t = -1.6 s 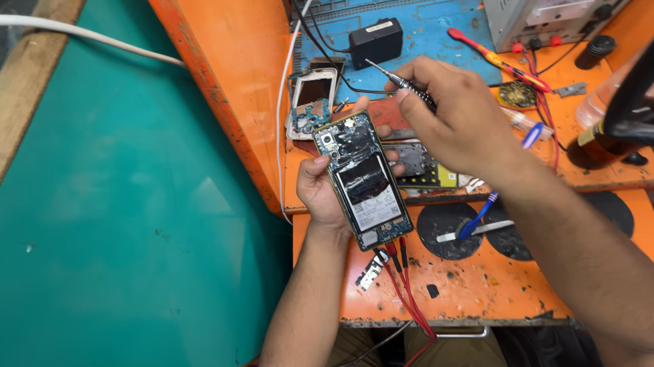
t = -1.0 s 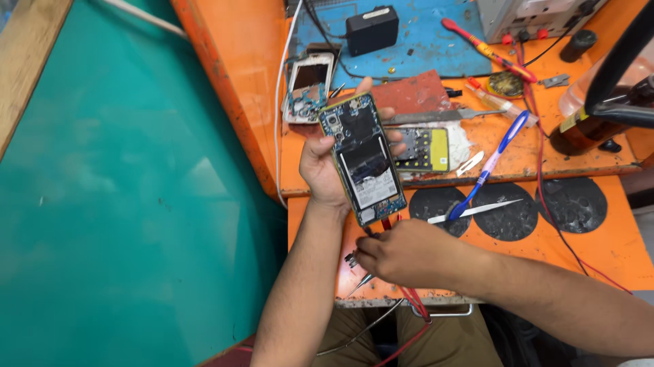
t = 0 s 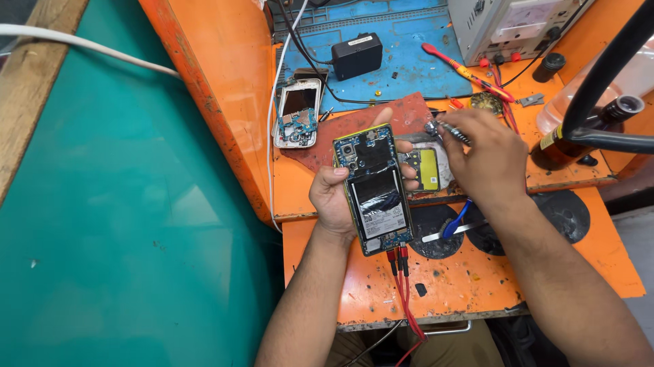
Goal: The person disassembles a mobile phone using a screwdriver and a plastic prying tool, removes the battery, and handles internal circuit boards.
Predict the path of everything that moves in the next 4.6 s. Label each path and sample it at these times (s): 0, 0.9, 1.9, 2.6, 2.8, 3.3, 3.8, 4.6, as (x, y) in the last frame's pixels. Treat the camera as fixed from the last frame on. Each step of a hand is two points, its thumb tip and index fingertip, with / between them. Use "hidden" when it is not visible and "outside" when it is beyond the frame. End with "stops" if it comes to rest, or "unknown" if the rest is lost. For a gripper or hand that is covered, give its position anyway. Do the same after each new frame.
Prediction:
opened smartphone with exposed battery: (373, 190) (399, 209) (389, 204) (392, 205) (392, 207) (392, 206) stops
silver precision screwdriver: (456, 134) (470, 169) (469, 186) (449, 174) (449, 172) (455, 176) (475, 180) (482, 179)
left hand: (343, 172)/(385, 116) (374, 179)/(428, 173) (372, 159)/(412, 164) (378, 159)/(404, 168) (380, 160)/(405, 168) (378, 161)/(412, 158) (367, 164)/(409, 161) (366, 173)/(407, 170)
right hand: (442, 132)/(444, 123) (427, 154)/(435, 144) (424, 168)/(431, 158) (407, 183)/(409, 172) (408, 186)/(416, 178) (405, 183)/(427, 172) (423, 185)/(433, 173) (427, 187)/(440, 175)

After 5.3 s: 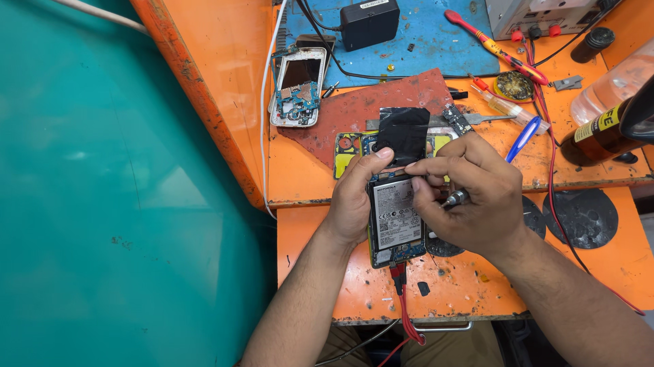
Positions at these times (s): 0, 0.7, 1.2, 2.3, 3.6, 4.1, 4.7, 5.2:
opened smartphone with exposed battery: (395, 202) (394, 203) (391, 205) (395, 210) hidden hidden hidden (398, 217)
silver precision screwdriver: (458, 198) (457, 198) (462, 209) (470, 259) (533, 231) (494, 171) (486, 183) (470, 186)
left hand: (380, 152)/(411, 165) (377, 155)/(411, 165) (367, 162)/(404, 162) (369, 180)/(418, 161) (403, 231)/(464, 211) (389, 231)/(448, 210) (385, 222)/(440, 201) (365, 178)/(429, 162)
right hand: (424, 182)/(413, 166) (406, 183)/(412, 169) (407, 196)/(416, 184) (400, 230)/(409, 215) (540, 247)/(527, 186) (477, 156)/(450, 124) (459, 173)/(446, 133) (430, 204)/(416, 151)

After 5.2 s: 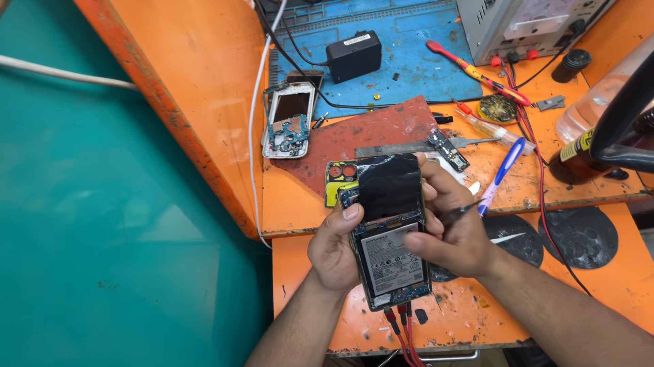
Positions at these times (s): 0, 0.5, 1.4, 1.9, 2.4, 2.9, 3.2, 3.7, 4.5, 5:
opened smartphone with exposed battery: (388, 245) (392, 241) (369, 223) (377, 231) (384, 242) (380, 246) (361, 219) (385, 233) (391, 239) (392, 235)
silver precision screwdriver: (456, 213) (447, 207) (460, 120) (432, 129) (415, 120) stops
blue toothbrush: (490, 191) (490, 191) (490, 191) (490, 191) (512, 241) outside outside outside outside outside
red multi-head charging cable: (408, 348) (408, 348) (408, 348) (408, 348) (408, 348) (419, 343) outside outside stops
left hand: (353, 208)/(416, 189) (360, 208)/(403, 194) (327, 176)/(391, 146) (333, 182)/(404, 168) (344, 195)/(418, 185) (337, 200)/(408, 187) (315, 174)/(378, 160) (338, 188)/(407, 165) (349, 192)/(420, 177) (357, 195)/(435, 180)
right hand: (419, 231)/(404, 178) (402, 227)/(395, 173) (463, 134)/(455, 111) (464, 171)/(455, 165) (502, 273)/(482, 259) (403, 328)/(420, 325) outside (643, 260)/(636, 243) outside outside

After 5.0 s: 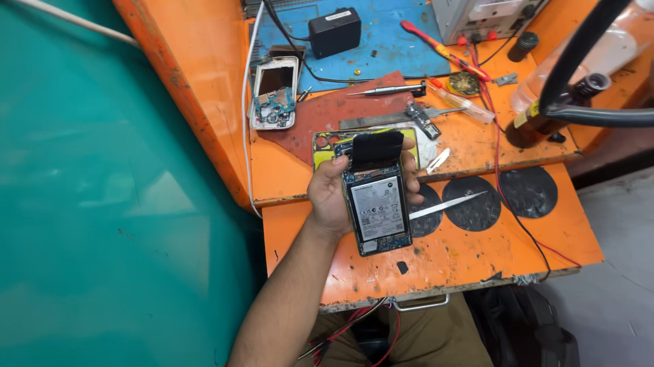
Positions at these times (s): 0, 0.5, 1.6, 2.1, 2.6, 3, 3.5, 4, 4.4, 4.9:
opened smartphone with exposed battery: (375, 197) (384, 211) (387, 219) (387, 216) (390, 216) (382, 218) (385, 214) (386, 211) stops
blue toothbrush: (583, 113) (539, 199) (467, 173) (470, 171) (471, 170) (454, 178) (486, 141) (464, 123) (473, 146) (473, 146)
left hand: (343, 163)/(408, 147) (354, 165)/(415, 162) (376, 164)/(420, 180) (371, 162)/(417, 178) (376, 163)/(419, 177) (373, 165)/(416, 172) (363, 162)/(412, 162) (363, 162)/(415, 160) (352, 159)/(401, 152) (351, 161)/(402, 158)
right hand: (579, 90)/(600, 74) (481, 205)/(505, 202) (416, 206)/(415, 194) (416, 203)/(419, 188) (416, 206)/(419, 194) (407, 210)/(416, 202) (448, 126)/(460, 121) (453, 111)/(449, 97) (419, 190)/(404, 125) (404, 190)/(395, 132)

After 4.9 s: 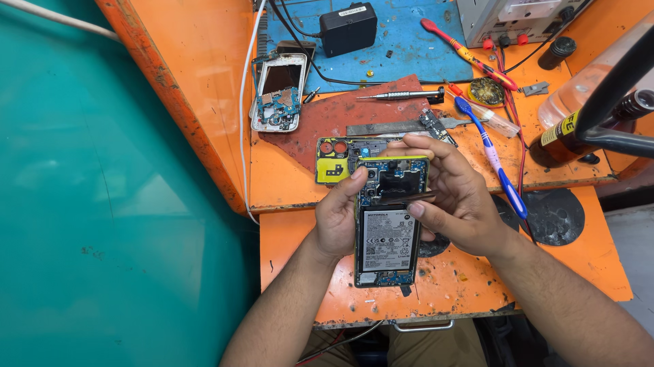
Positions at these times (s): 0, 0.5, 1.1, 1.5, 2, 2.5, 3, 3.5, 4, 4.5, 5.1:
opened smartphone with exposed battery: (390, 222) (391, 221) (393, 219) (379, 207) (362, 205) (375, 208) (373, 211) (372, 219) (368, 217) (318, 180) (317, 176)
red multi-head charging cable: (339, 345) (339, 345) (339, 345) (339, 345) (339, 345) outside outside outside outside (440, 307) (453, 322)
left hand: (356, 168)/(413, 169) (362, 174)/(417, 164) (365, 188)/(418, 165) (341, 160)/(403, 150) (309, 161)/(370, 170) (332, 156)/(405, 141) (335, 165)/(413, 145) (331, 172)/(411, 149) (328, 175)/(405, 145) (260, 157)/(301, 102) (254, 159)/(294, 105)
right hand: (413, 207)/(409, 139) (405, 208)/(409, 145) (409, 210)/(415, 151) (434, 216)/(492, 129) outside (369, 312)/(373, 323) outside outside outside (417, 206)/(412, 201) (398, 222)/(382, 224)

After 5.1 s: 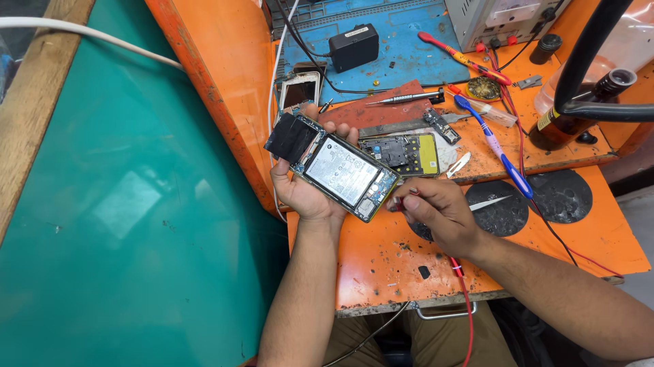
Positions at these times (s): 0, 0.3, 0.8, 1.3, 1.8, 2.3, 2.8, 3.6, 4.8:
opened smartphone with exposed battery: (334, 166) (330, 166) (328, 165) (329, 168) (330, 169) (375, 184) (398, 151) stops
red multi-head charging cable: (456, 264) (456, 275) (456, 273) (456, 273) (454, 276) (458, 302) stops
left hand: (281, 154)/(311, 108) (273, 153)/(306, 107) (270, 158)/(299, 108) (271, 159)/(302, 109) (278, 163)/(308, 112) (319, 141)/(361, 113) (373, 147)/(355, 107) (372, 146)/(354, 102) (370, 145)/(357, 108)
right hand: (408, 199)/(395, 205) (391, 212)/(387, 223) (393, 204)/(397, 220) (393, 203)/(396, 222) (389, 204)/(385, 218) (374, 241)/(402, 177) (432, 181)/(401, 153) (446, 165)/(394, 161) (450, 168)/(401, 163)

